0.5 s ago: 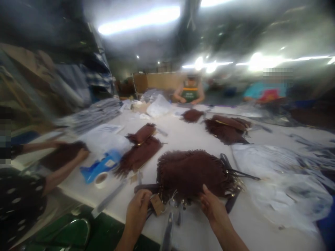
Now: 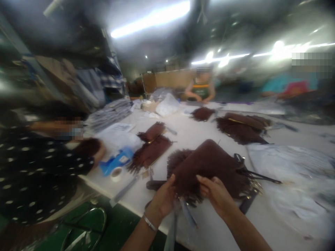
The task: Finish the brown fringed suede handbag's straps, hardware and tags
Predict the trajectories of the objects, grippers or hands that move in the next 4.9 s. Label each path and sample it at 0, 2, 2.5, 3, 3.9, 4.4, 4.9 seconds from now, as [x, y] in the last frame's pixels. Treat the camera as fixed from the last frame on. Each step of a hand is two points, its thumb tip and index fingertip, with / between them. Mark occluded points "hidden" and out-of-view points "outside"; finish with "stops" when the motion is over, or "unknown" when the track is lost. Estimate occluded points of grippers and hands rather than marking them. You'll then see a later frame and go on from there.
brown fringed suede handbag: [205, 167] hidden hidden [152, 148] stops
brown fringed suede handbag: [178, 159] [178, 159] [178, 159] [199, 169] [199, 165] stops

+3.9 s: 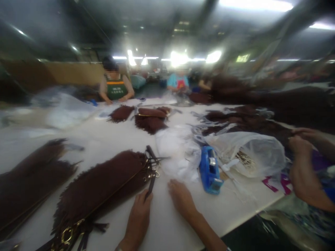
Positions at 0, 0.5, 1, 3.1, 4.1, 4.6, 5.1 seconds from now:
brown fringed suede handbag: [102, 190] [102, 190] [102, 190] [102, 190] [102, 190] [93, 195] [82, 201]
left hand: [146, 204]/[154, 194] [169, 179]/[172, 167] [176, 179]/[179, 179] unknown
right hand: [174, 190]/[169, 184] [201, 188]/[194, 176] unknown

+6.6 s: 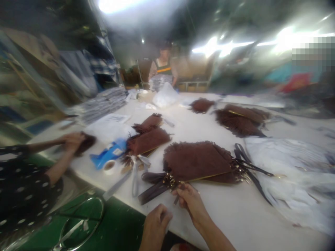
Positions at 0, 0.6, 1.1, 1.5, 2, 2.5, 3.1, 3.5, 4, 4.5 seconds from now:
small clear plastic sleeve: [166, 223] [167, 225] [168, 228] [170, 228] [172, 227] [172, 219] [172, 218] [174, 224] [174, 227] [173, 229]
left hand: [170, 214]/[167, 220] [170, 214]/[166, 220] [170, 215]/[166, 220] [172, 214]/[169, 219] [173, 214]/[170, 220] [169, 211]/[170, 220] [170, 212]/[171, 219] [175, 212]/[172, 219] [178, 213]/[175, 220] [178, 217]/[174, 222]

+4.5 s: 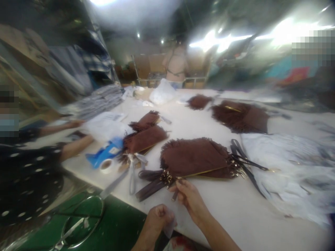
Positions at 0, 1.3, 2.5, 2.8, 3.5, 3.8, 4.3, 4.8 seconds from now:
small clear plastic sleeve: [170, 224] [168, 222] [171, 222] [172, 219] [182, 200] [181, 196] [182, 192] [183, 192]
left hand: [174, 213]/[170, 217] [171, 212]/[166, 217] [175, 210]/[173, 216] [176, 206]/[174, 213] [180, 192]/[185, 202] [178, 186]/[185, 195] [180, 185]/[185, 193] [179, 184]/[183, 187]
right hand: [178, 182]/[177, 186] [177, 182]/[177, 187] [177, 184]/[177, 186] [177, 184]/[178, 186] [184, 179]/[185, 188] [182, 178]/[184, 186] [184, 186]/[184, 190] [185, 183]/[185, 190]

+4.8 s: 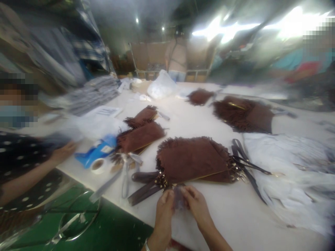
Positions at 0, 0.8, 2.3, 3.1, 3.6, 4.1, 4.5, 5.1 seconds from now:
small clear plastic sleeve: [179, 199] [180, 200] hidden hidden hidden [174, 206] [176, 202] [176, 201]
right hand: [182, 188]/[182, 195] [183, 188]/[181, 191] [179, 193]/[174, 189] outside outside [234, 217]/[226, 207] [183, 195]/[177, 196] [183, 195]/[176, 196]

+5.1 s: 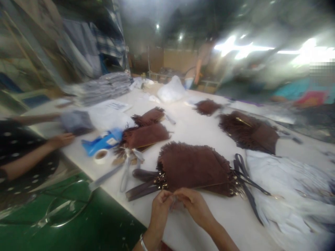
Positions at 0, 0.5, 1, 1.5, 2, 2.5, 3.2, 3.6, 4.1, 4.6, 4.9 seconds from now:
right hand: [182, 199]/[174, 199] [182, 199]/[173, 198] [182, 200]/[173, 198] [182, 201]/[173, 198] [180, 197]/[173, 199] [179, 195]/[173, 198] [180, 197]/[173, 192] [182, 198]/[178, 191] [184, 201]/[181, 197] [180, 206]/[177, 201] [176, 208]/[175, 201]

